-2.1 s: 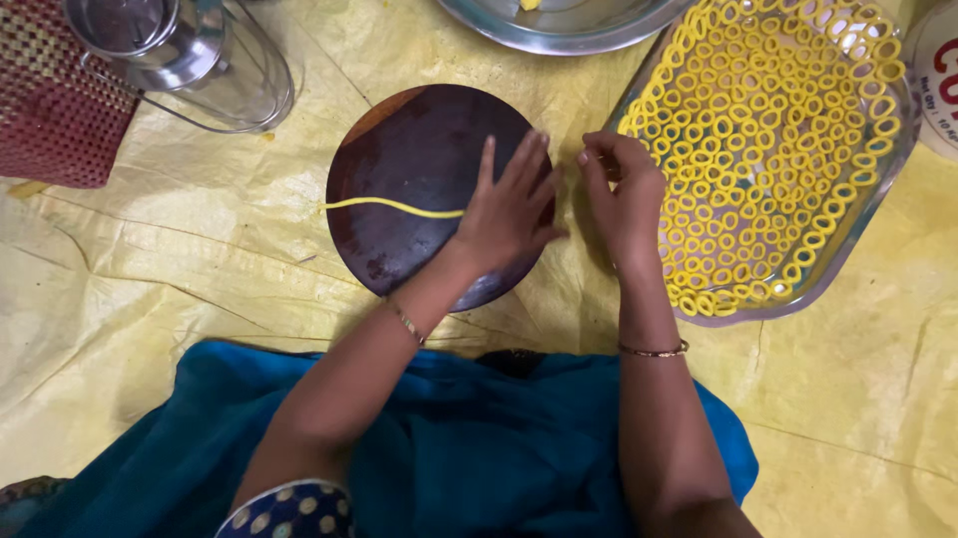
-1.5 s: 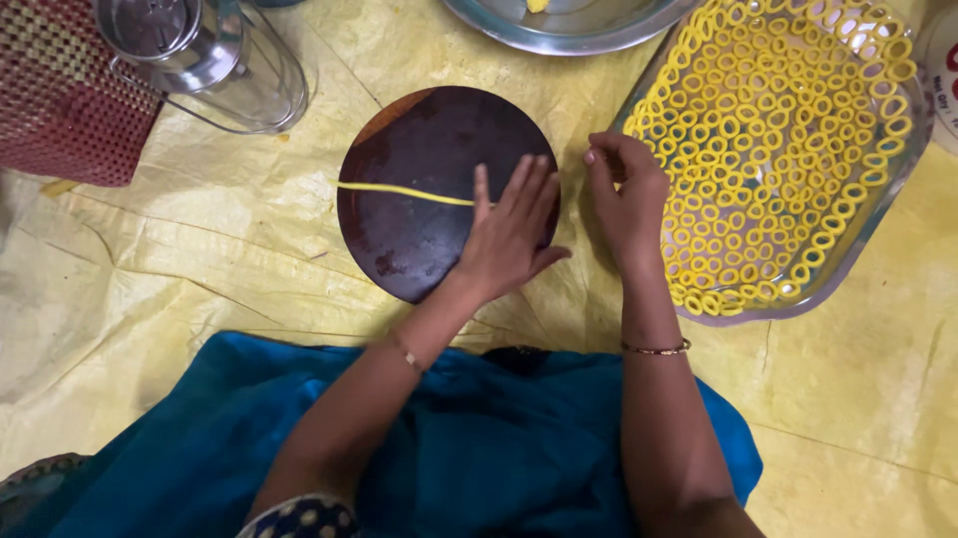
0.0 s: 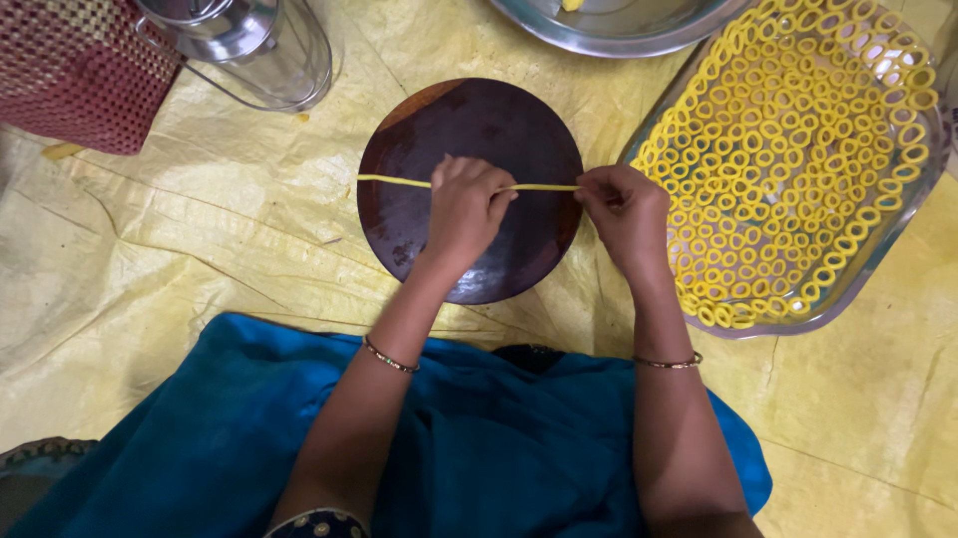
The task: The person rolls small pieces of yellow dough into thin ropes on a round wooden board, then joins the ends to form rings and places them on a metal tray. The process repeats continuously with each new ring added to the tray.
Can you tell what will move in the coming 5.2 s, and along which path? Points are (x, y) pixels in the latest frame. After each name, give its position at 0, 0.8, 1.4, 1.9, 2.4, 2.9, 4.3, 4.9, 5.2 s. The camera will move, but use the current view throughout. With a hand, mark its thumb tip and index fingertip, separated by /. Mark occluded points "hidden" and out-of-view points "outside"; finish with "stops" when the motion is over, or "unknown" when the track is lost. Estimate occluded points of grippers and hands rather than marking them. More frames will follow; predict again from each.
yellow dough ring: hidden hidden (536, 177) (544, 194) (555, 191) (558, 201) (558, 177) (547, 182) (607, 230)
left hand: (514, 193)/(508, 190) (550, 180)/(552, 181) (526, 165)/(531, 174) (537, 180)/(539, 184) (554, 189)/(565, 163) (556, 195)/(565, 185) (539, 182)/(549, 178) (546, 188)/(549, 184) (559, 229)/(552, 220)
right hand: (579, 194)/(586, 178) (560, 189)/(574, 165) (568, 178)/(572, 160) (551, 190)/(554, 178) (567, 188)/(578, 150) (576, 179)/(569, 155) (577, 177)/(580, 160) (584, 171)/(587, 158) (553, 175)/(556, 154)

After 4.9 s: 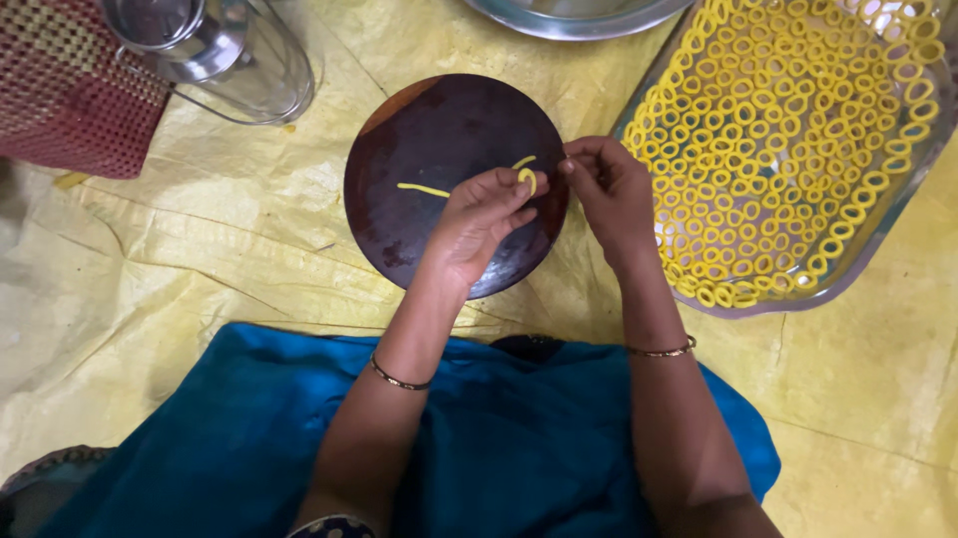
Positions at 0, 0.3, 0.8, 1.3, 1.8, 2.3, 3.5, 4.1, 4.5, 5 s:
metal tray of dough rings: (778, 142) (778, 142) (778, 142) (778, 142) (778, 142) (778, 142) (778, 142) (778, 142) (778, 142) (755, 168)
yellow dough ring: (525, 181) (592, 225) (683, 285) (762, 292) (762, 291) (755, 288) (759, 288) (762, 290) stops
left hand: (524, 187)/(527, 182) (546, 226)/(538, 218) (678, 305)/(677, 289) (751, 295)/(757, 297) (748, 304)/(748, 302) (735, 300)/(737, 297) (738, 281)/(741, 284) (757, 305)/(756, 294) (735, 299)/(742, 278) (615, 258)/(611, 248)
right hand: (563, 166)/(565, 153) (517, 177)/(516, 155) (453, 249)/(452, 224) (488, 229)/(491, 200) (489, 226)/(486, 202) (480, 232)/(478, 206) (494, 224)/(483, 194) (485, 228)/(482, 197) (485, 237)/(477, 207) (471, 260)/(465, 241)

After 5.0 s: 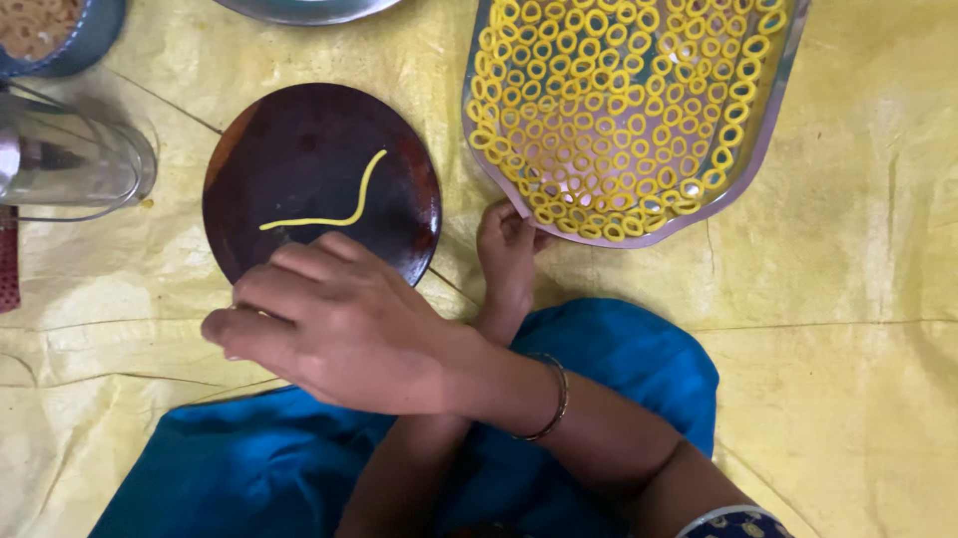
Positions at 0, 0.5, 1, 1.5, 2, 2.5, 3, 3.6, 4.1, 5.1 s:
thin yellow dough rope: (347, 221) (347, 221) (347, 221) (347, 221) (347, 221) (329, 245) (302, 264) (262, 258) (264, 251) (276, 239)
metal tray of dough rings: (632, 67) (635, 77) (651, 88) (692, 107) (677, 63) (647, 76) stops
left hand: (533, 214)/(527, 204) (502, 212)/(493, 176) (496, 194)/(492, 154) (497, 152)/(506, 120) (441, 39)/(444, 8) (322, 242)/(303, 210) (302, 249)/(299, 247) (262, 247)/(245, 229) (380, 147)/(307, 79) (400, 144)/(333, 78)
right hand: (250, 349)/(225, 338) (256, 357)/(230, 340) (256, 353)/(234, 339) (262, 351)/(239, 333) (281, 322)/(248, 296) (405, 156)/(392, 132) (378, 192)/(353, 185) (367, 191)/(346, 190) (370, 142)/(356, 121) (357, 146)/(345, 129)

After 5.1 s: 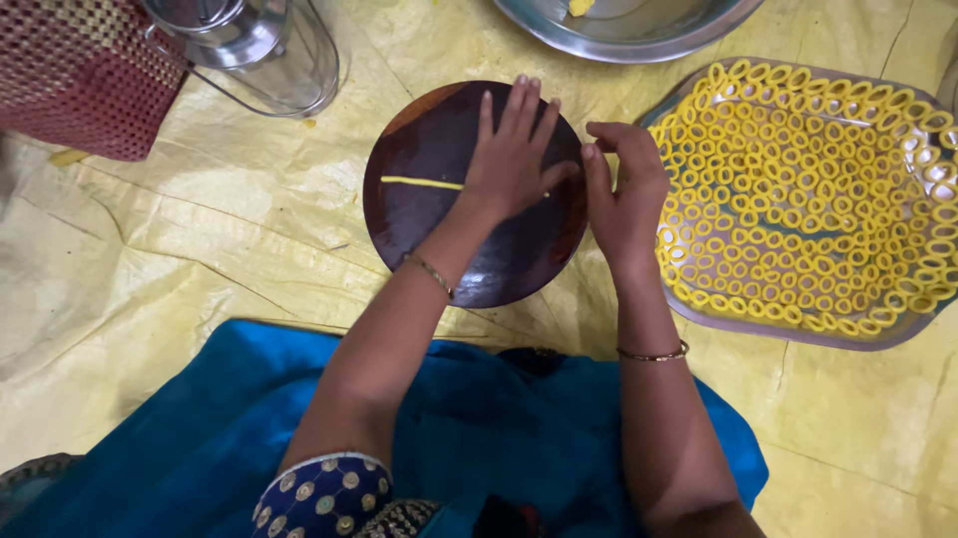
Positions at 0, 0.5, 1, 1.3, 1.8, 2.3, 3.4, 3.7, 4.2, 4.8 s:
thin yellow dough rope: (464, 187) (470, 205) (473, 206) (475, 215) (471, 187) (472, 205) (473, 186) (471, 199) (476, 197) (467, 240)
left hand: (574, 166)/(552, 93) (582, 221)/(570, 147) (587, 218)/(573, 148) (587, 236)/(575, 166) (568, 163)/(547, 94) (566, 215)/(548, 140) (582, 140)/(557, 71) (582, 178)/(560, 109) (583, 177)/(564, 107) (536, 270)/(519, 195)
right hand: (591, 147)/(595, 131) (584, 152)/(588, 133) (598, 145)/(602, 129) (591, 148)/(595, 131) (594, 145)/(598, 128) (589, 147)/(593, 131) (582, 149)/(586, 133) (583, 151)/(587, 135) (577, 157)/(579, 140) (575, 159)/(579, 143)

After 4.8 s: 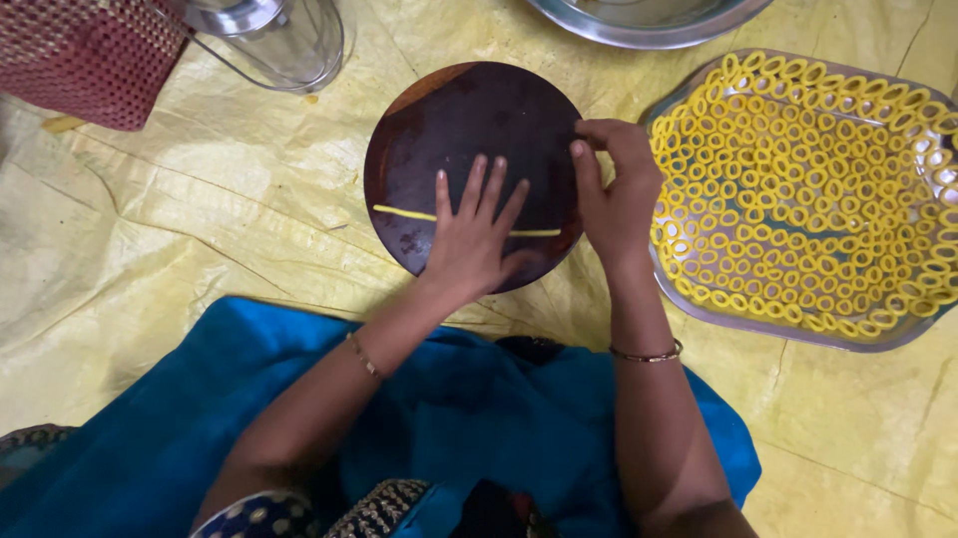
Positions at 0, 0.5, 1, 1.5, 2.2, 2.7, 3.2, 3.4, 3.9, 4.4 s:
thin yellow dough rope: (467, 224) (472, 159) (464, 207) (471, 163) (474, 160) (465, 219) (470, 172) stops
left hand: (536, 257)/(521, 181) (551, 105)/(521, 33) (557, 256)/(551, 174) (589, 146)/(576, 75) (605, 133)/(584, 62) (591, 276)/(588, 199) (578, 124)/(553, 62) (509, 139)/(492, 104) (512, 156)/(510, 124) (508, 170)/(507, 137)
right hand: (581, 144)/(586, 127) (579, 144)/(584, 127) (592, 139)/(595, 125) (600, 137)/(604, 122) (597, 141)/(601, 124) (592, 147)/(595, 129) (625, 138)/(642, 107) (571, 167)/(575, 135) (563, 175)/(564, 172) (569, 174)/(568, 167)

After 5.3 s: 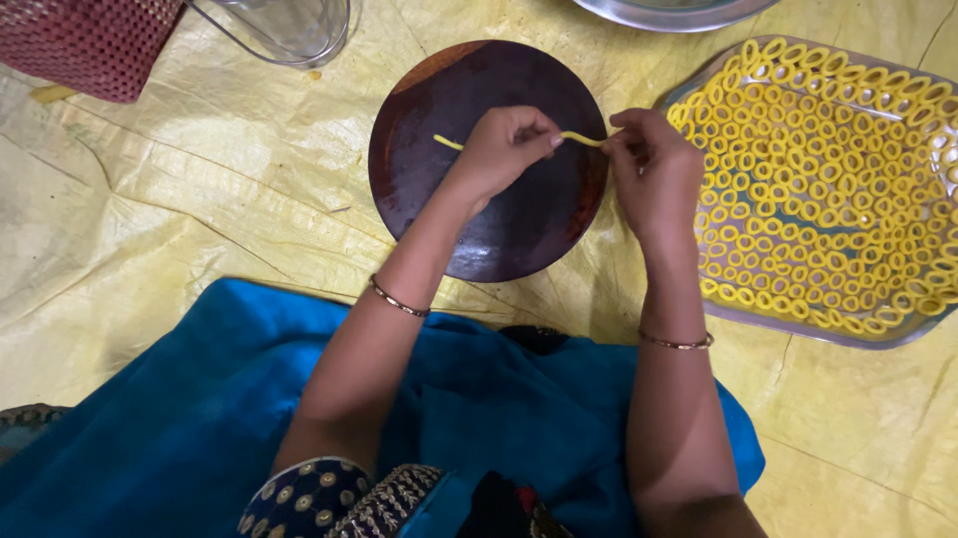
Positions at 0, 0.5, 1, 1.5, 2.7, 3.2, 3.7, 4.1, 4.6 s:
yellow dough ring: hidden hidden (567, 133) (569, 146) (580, 154) (578, 167) (561, 168) (539, 145) (546, 143)
left hand: (558, 138)/(560, 142) (573, 140)/(578, 143) (562, 120)/(562, 130) (559, 129)/(560, 135) (572, 153)/(569, 147) (580, 145)/(571, 167) (558, 147)/(553, 166) (532, 132)/(537, 148) (536, 131)/(543, 147)
right hand: (615, 139)/(618, 118) (587, 142)/(608, 109) (589, 139)/(594, 114) (578, 143)/(579, 131) (590, 151)/(603, 109) (639, 115)/(649, 88) (653, 110)/(656, 91) stops

